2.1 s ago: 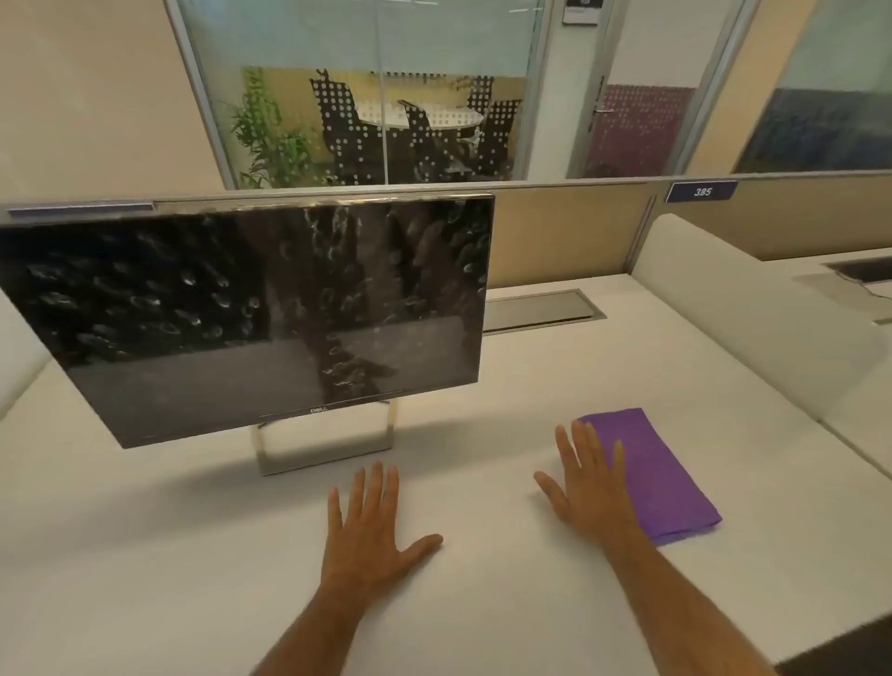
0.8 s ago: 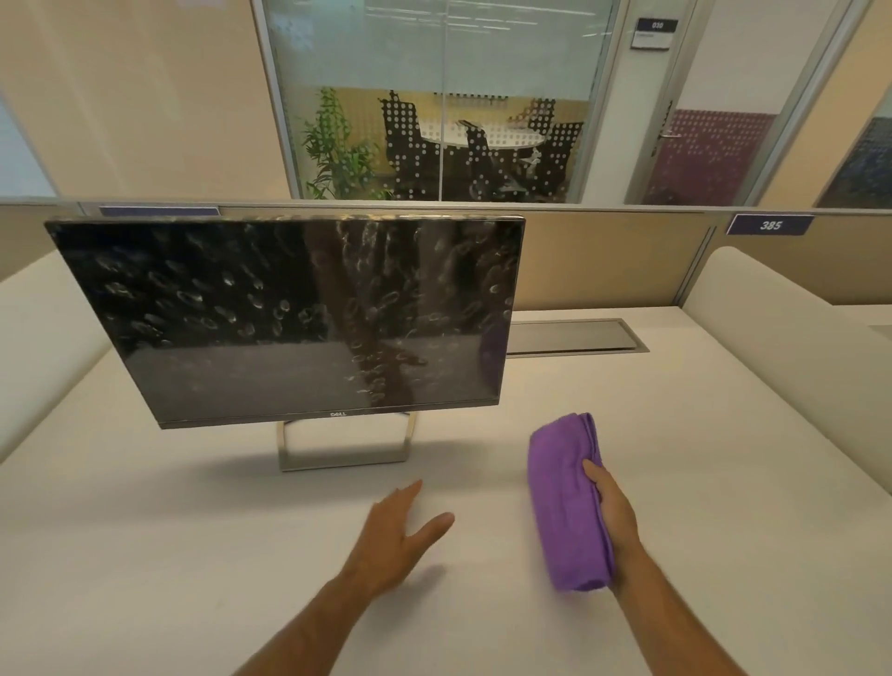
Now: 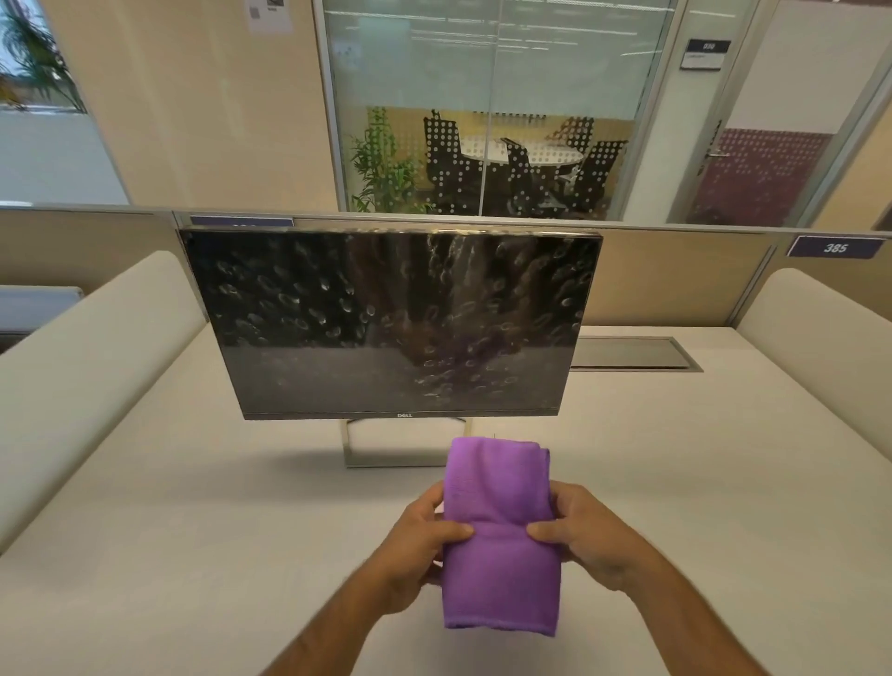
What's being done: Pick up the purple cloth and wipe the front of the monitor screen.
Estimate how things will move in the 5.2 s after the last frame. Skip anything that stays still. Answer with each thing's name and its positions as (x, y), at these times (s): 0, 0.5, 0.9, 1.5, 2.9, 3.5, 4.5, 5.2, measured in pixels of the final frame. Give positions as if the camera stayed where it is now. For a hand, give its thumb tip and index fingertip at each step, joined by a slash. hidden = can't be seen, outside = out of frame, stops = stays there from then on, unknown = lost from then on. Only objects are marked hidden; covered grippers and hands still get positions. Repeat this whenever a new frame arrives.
purple cloth: (500, 535) (492, 530) (507, 537) (509, 479) (572, 261) (547, 262) (493, 265) (462, 253)
left hand: (471, 523)/(479, 489) (457, 484)/(466, 503) (473, 535)/(486, 424) (428, 405)/(429, 349) (170, 205)/(181, 251) (170, 208)/(183, 239) (175, 209)/(185, 225) (177, 210)/(187, 220)
right hand: (526, 528)/(509, 501) (537, 514)/(505, 524) (535, 452)/(487, 452) (480, 464)/(521, 418) (560, 301)/(578, 245) (543, 305)/(550, 249) (502, 307)/(501, 252) (468, 305)/(462, 250)

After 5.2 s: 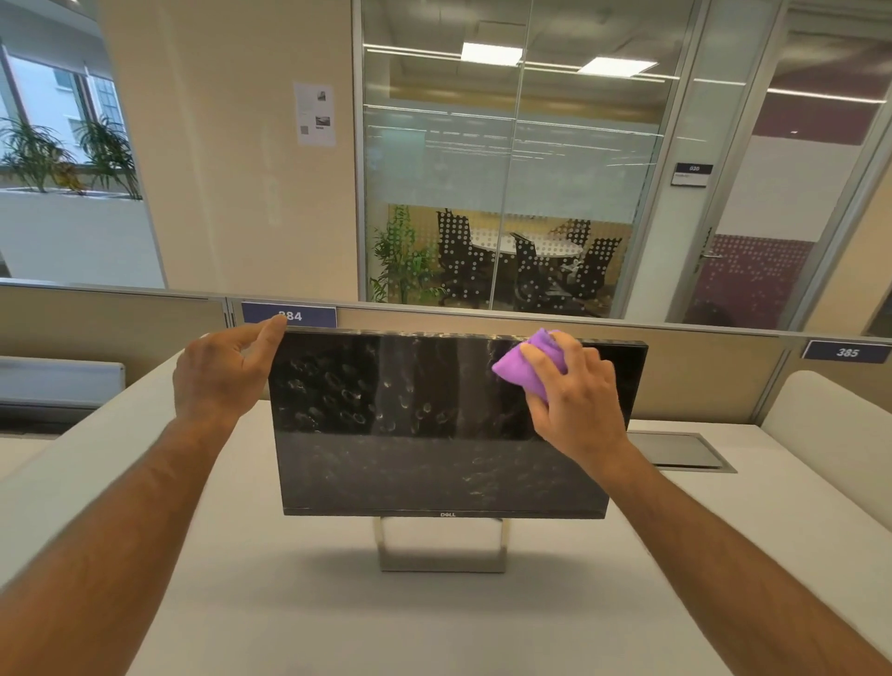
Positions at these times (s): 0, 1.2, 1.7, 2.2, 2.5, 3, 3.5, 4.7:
purple cloth: (530, 364) (483, 359) (466, 368) (438, 376) (431, 384) (414, 359) (390, 366) (366, 349)
left hand: (277, 317)/(275, 322) (277, 319)/(274, 320) (275, 318)/(275, 328) (264, 312)/(251, 369) (262, 311)/(247, 369) (265, 314)/(248, 369) (265, 315)/(247, 366) (254, 308)/(261, 350)
right hand: (524, 407)/(521, 357) (488, 405)/(475, 356) (477, 401)/(454, 362) (450, 415)/(422, 383) (439, 419)/(408, 389) (423, 396)/(399, 357) (404, 389)/(367, 351) (376, 377)/(349, 350)

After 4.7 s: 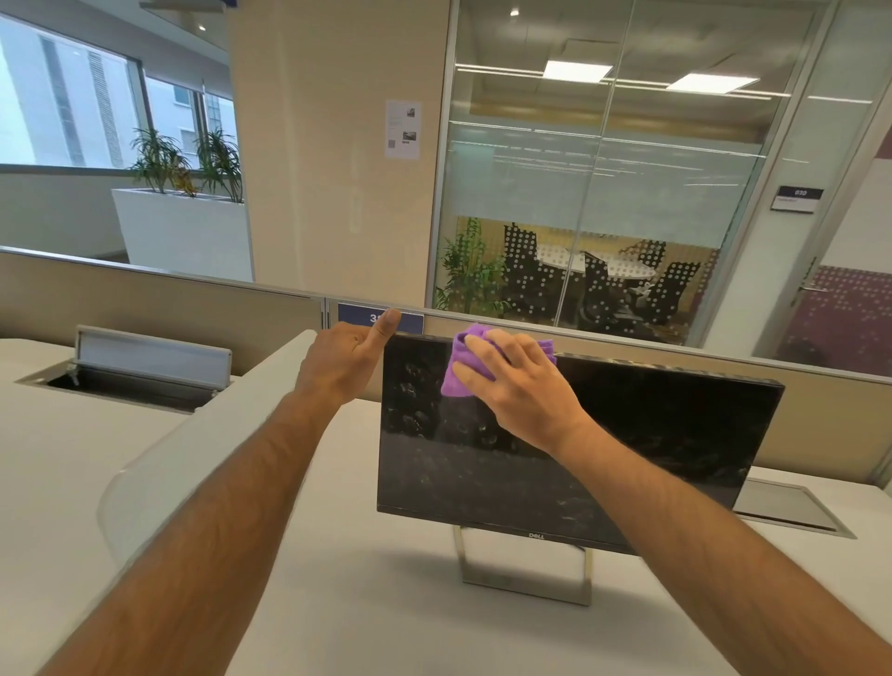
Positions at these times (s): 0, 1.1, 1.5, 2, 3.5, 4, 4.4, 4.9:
purple cloth: (481, 361) (436, 378) (422, 360) (410, 377) (428, 395) (454, 436) (479, 418) (503, 436)
left hand: (391, 314)/(381, 353) (385, 308)/(391, 351) (378, 295)/(400, 328) (371, 282)/(398, 326) (375, 357)/(390, 320) (378, 362)/(389, 324) (382, 364)/(389, 325) (384, 366)/(389, 327)
right hand: (487, 390)/(465, 361) (447, 396)/(417, 372) (428, 389)/(400, 366) (418, 401)/(387, 379) (438, 441)/(409, 408) (473, 469)/(434, 445) (491, 451)/(462, 420) (518, 467)/(481, 440)

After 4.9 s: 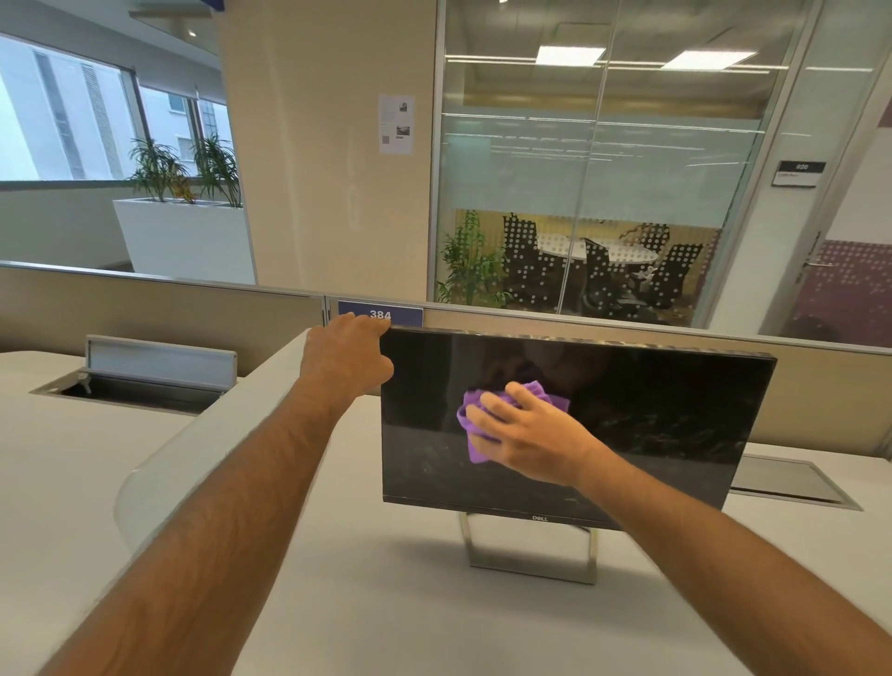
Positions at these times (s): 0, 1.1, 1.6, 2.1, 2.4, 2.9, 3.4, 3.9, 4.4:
purple cloth: (502, 421) (556, 425) (583, 403) (599, 438) (614, 432) (663, 423) (689, 454) (719, 432) (738, 442)
right hand: (517, 451)/(480, 426) (575, 460)/(534, 434) (598, 449)/(569, 410) (617, 480)/(579, 448) (635, 483)/(595, 447) (673, 472)/(647, 426) (708, 507)/(669, 461) (731, 487)/(707, 434) (756, 500)/(727, 448)

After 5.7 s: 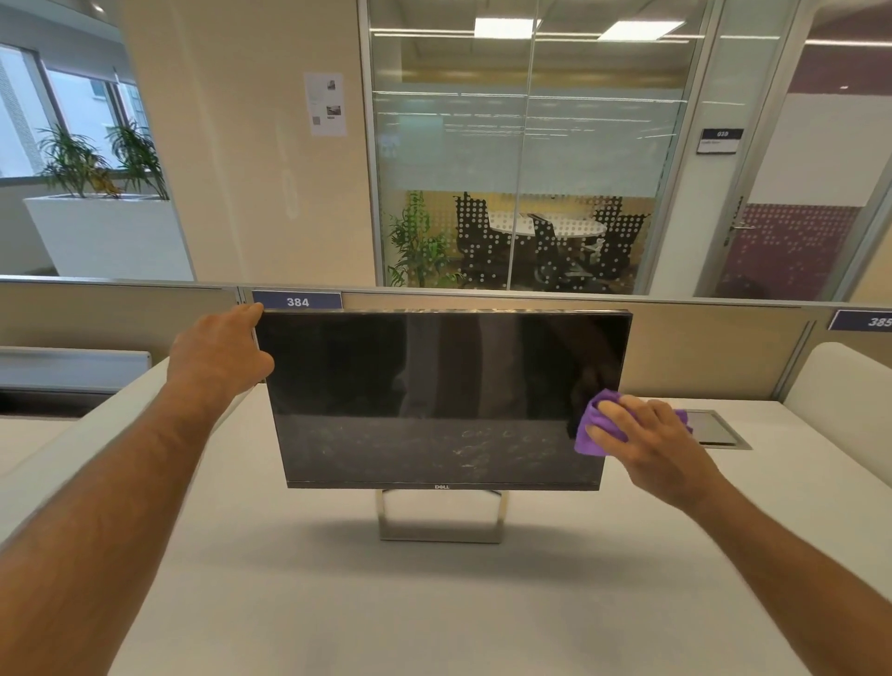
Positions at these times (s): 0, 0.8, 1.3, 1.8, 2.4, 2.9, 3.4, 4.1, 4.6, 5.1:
purple cloth: (616, 422) (601, 428) (582, 409) (559, 420) (536, 430) (515, 411) (497, 425) (473, 420) (457, 415) (443, 439)
right hand: (642, 479)/(604, 429) (640, 478)/(591, 437) (613, 471)/(567, 430) (588, 471)/(545, 431) (572, 476)/(526, 443) (540, 468)/(500, 433) (522, 469)/(482, 438) (493, 459)/(455, 427) (471, 460)/(437, 429) (462, 471)/(424, 448)

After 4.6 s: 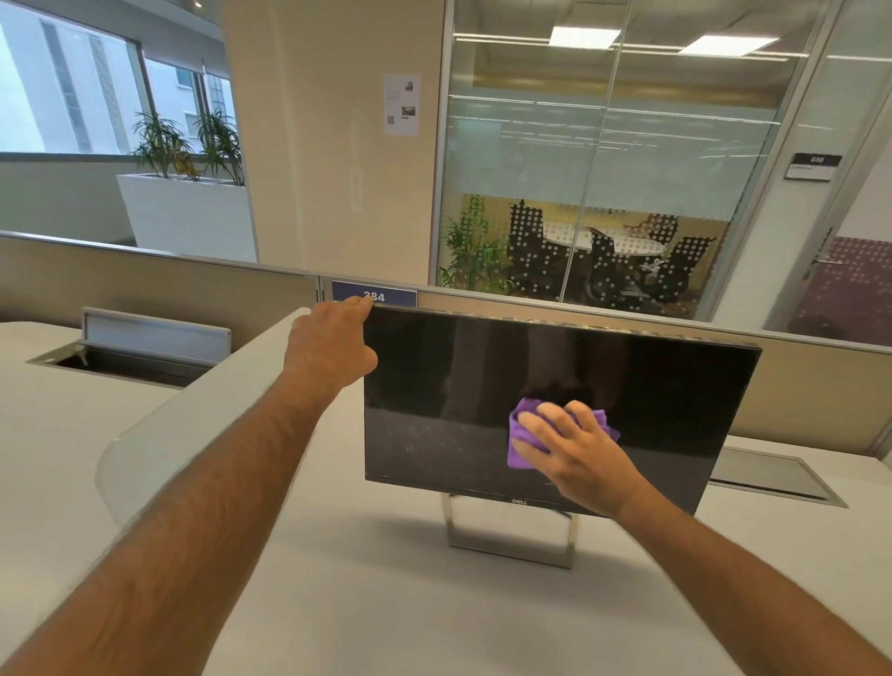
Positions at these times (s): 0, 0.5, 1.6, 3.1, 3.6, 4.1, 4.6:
purple cloth: (549, 432) (532, 455) (491, 446) (449, 428) (430, 416) (397, 374) (391, 364)
right hand: (559, 480)/(528, 444) (548, 490)/(513, 462) (516, 489)/(472, 462) (471, 466)/(428, 437) (453, 445)/(410, 416) (412, 409)/(377, 374) (401, 398)/(370, 360)

